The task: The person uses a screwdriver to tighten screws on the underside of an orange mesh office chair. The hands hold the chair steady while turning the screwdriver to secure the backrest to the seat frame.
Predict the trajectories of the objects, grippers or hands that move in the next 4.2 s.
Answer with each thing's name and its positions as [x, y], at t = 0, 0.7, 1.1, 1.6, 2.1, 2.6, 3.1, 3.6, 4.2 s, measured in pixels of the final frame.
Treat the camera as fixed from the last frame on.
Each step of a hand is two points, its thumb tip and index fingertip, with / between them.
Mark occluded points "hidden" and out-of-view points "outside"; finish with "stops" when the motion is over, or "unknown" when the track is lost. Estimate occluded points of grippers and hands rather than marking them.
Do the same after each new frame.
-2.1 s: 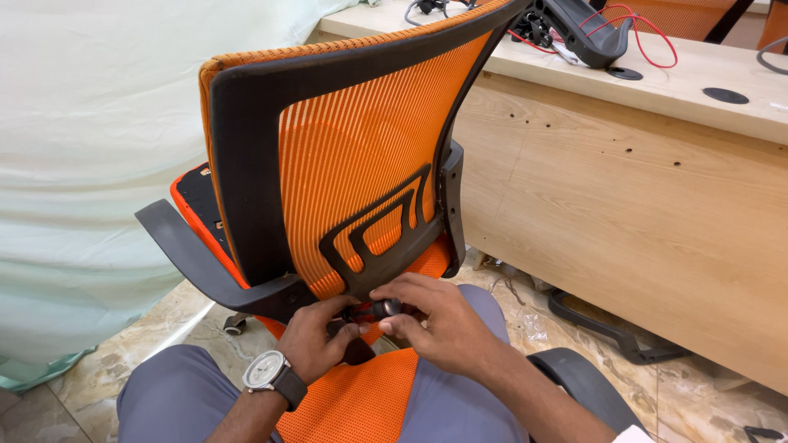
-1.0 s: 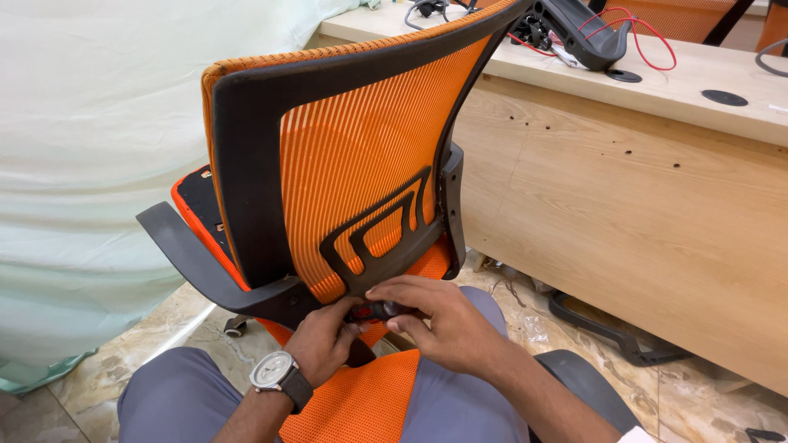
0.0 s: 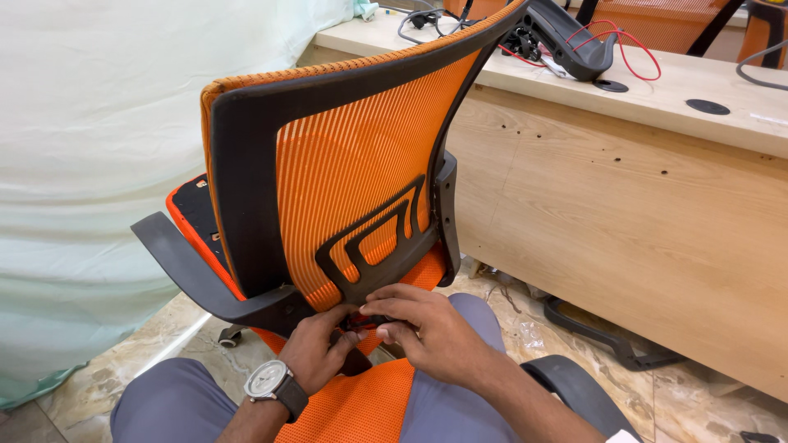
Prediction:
right hand: [386, 330]/[365, 311] [383, 326]/[368, 302] [384, 318]/[367, 305] [376, 323]/[376, 297] [366, 328]/[379, 294] [370, 335]/[379, 302] [380, 335]/[384, 298] [377, 336]/[375, 290] [378, 341]/[384, 310]

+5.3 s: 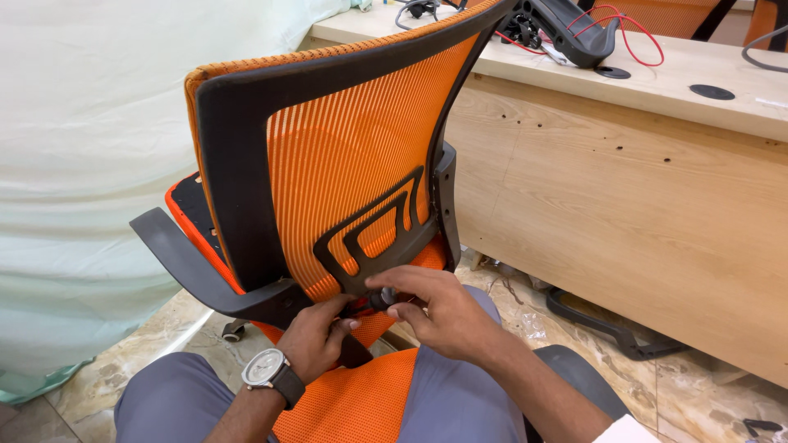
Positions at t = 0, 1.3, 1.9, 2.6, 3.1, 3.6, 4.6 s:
red and black screwdriver: [368, 303] [363, 291] [339, 291] [340, 286] [342, 289] [339, 296] [343, 273]
orange mesh office chair: [336, 190] [335, 190] [313, 176] [314, 167] [319, 180] [323, 170] [313, 170]
left hand: [353, 321]/[354, 301] [348, 313]/[356, 285] [324, 306]/[331, 282] [330, 299]/[340, 278] [323, 305]/[337, 283] [336, 307]/[340, 288] [332, 291]/[330, 269]
right hand: [382, 311]/[370, 283] [352, 299]/[364, 276] [348, 300]/[343, 271] [345, 291]/[347, 270] [351, 291]/[349, 268] [331, 303]/[333, 279] [347, 270]/[347, 258]

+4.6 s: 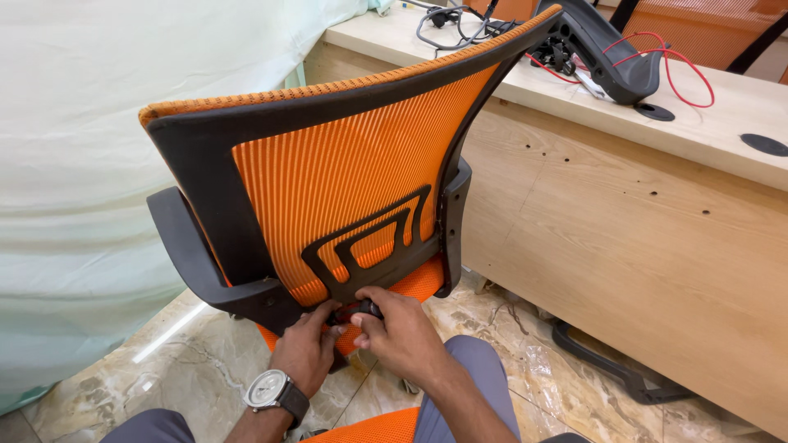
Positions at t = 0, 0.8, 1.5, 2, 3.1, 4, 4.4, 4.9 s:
red and black screwdriver: [351, 311] [332, 320] [344, 322] [345, 322] [349, 314] stops
right hand: [358, 316]/[358, 297] [334, 335]/[327, 306] [337, 333]/[362, 315] [341, 333]/[363, 318] [346, 316]/[367, 307] [360, 331]/[355, 305] [347, 328]/[346, 288] [336, 332]/[351, 291]

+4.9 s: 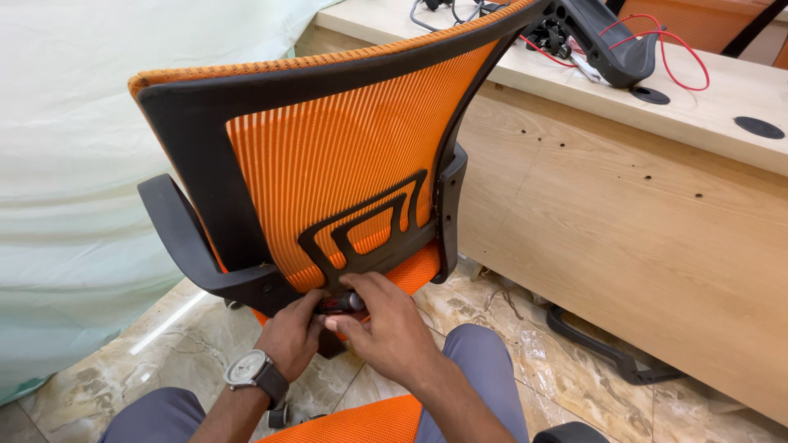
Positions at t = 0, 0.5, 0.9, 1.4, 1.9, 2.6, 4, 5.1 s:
red and black screwdriver: [337, 304] [338, 300] [336, 297] [327, 307] [334, 316] [333, 305] [331, 306] [458, 277]
orange mesh office chair: [324, 193] [317, 194] [320, 191] [323, 191] [332, 189] [323, 192] [333, 191] [264, 190]
left hand: [324, 313]/[325, 293] [325, 315]/[324, 296] [320, 312]/[317, 293] [318, 322]/[320, 296] [330, 331]/[331, 296] [323, 316]/[323, 297] [336, 320]/[327, 296] [238, 352]/[229, 301]
right hand: [327, 321]/[343, 280] [335, 301]/[350, 286] [329, 302]/[354, 294] [320, 314]/[347, 305] [326, 337]/[348, 307] [332, 310]/[351, 296] [341, 325]/[349, 301] [478, 283]/[476, 288]

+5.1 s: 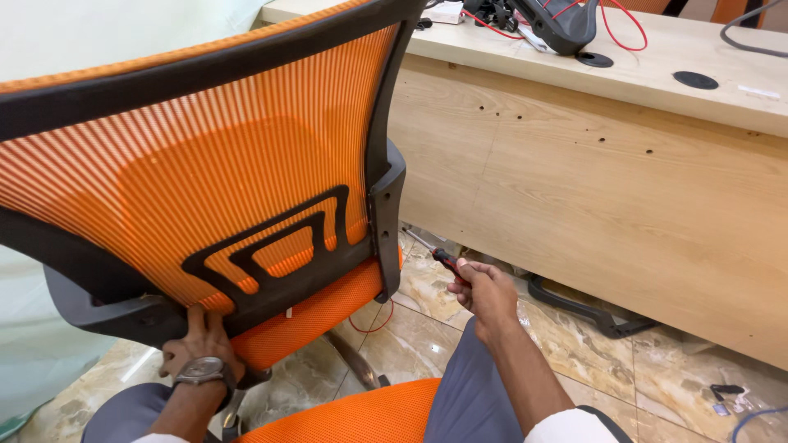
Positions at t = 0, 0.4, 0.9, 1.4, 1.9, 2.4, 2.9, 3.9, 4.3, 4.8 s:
red and black screwdriver: [443, 257] [412, 261] [394, 270] [374, 297] [373, 306] [378, 309] [401, 314] [408, 297] [397, 298] [393, 287]
orange mesh office chair: [240, 197] [203, 218] [192, 226] [187, 244] [186, 237] [193, 244] [244, 214] [233, 223] [229, 229] [226, 229]
left hand: [235, 361]/[219, 313] [207, 343]/[187, 323] [310, 315]/[296, 283] [305, 341]/[300, 287] [279, 350]/[302, 293] [271, 340]/[217, 319] [269, 339]/[243, 284] [364, 306]/[343, 309] [369, 301]/[346, 314] [375, 293]/[378, 285]
right hand: [463, 261]/[462, 266] [429, 265]/[434, 256] [407, 234]/[413, 245] [356, 271]/[358, 237] [351, 281]/[352, 261] [347, 273]/[355, 272] [376, 275]/[386, 274] [413, 313]/[411, 293] [425, 332]/[398, 317] [384, 304]/[388, 266]

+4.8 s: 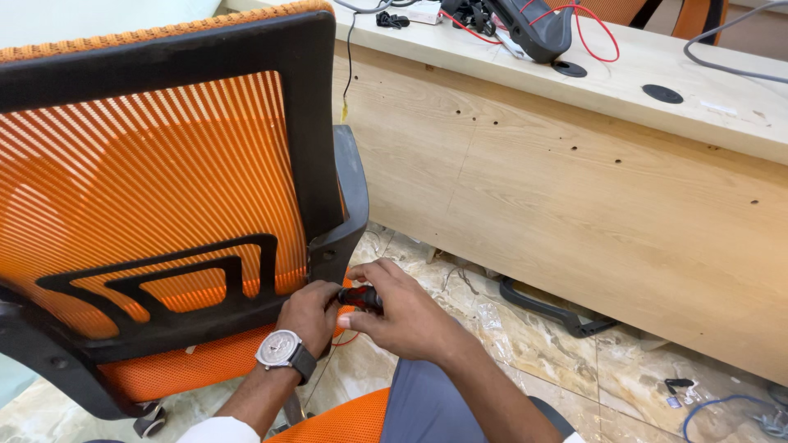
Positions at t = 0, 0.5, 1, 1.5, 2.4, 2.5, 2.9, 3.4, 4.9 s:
red and black screwdriver: [356, 297] [357, 286] [351, 281] [364, 298] [371, 300] [373, 309] [378, 304] [372, 296] [370, 297]
left hand: [338, 301]/[341, 292] [350, 297]/[352, 276] [341, 293]/[346, 276] [351, 304]/[359, 282] [357, 309]/[360, 289] [360, 314]/[363, 297] [363, 311]/[366, 291] [365, 308]/[359, 284] [360, 304]/[359, 288]
right hand: [344, 319]/[350, 276] [347, 296]/[353, 266] [356, 303]/[351, 263] [352, 315]/[357, 273] [371, 318]/[399, 317] [365, 332]/[370, 286] [377, 320]/[397, 314] [378, 302]/[390, 301] [371, 307]/[384, 291]

